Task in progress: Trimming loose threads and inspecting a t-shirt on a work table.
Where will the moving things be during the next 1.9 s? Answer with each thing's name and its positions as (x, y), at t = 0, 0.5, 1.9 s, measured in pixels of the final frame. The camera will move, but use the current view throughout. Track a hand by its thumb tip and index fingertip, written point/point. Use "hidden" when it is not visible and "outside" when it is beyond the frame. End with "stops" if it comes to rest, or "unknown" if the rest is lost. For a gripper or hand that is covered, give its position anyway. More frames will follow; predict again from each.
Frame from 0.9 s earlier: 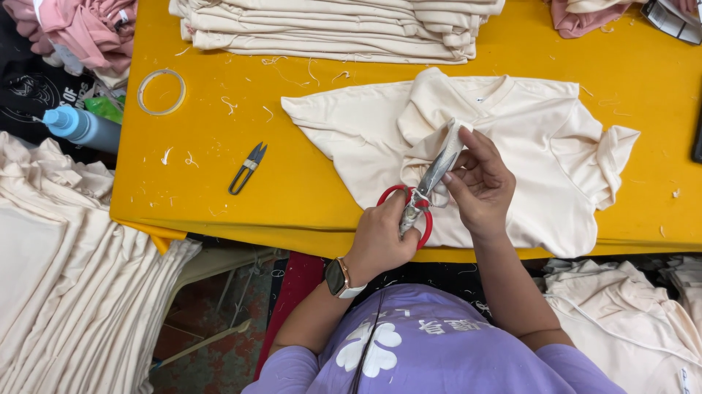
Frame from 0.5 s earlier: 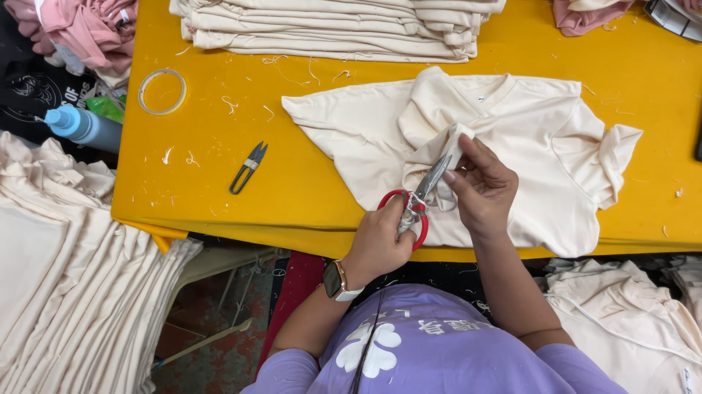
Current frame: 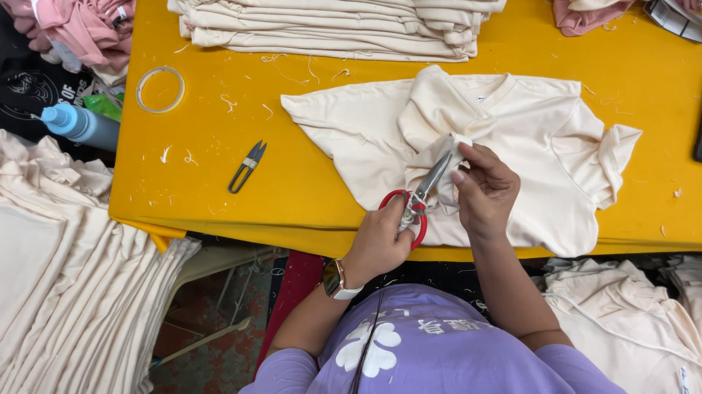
right hand: (455, 175)/(469, 145) (445, 175)/(469, 131) (444, 178)/(477, 131)

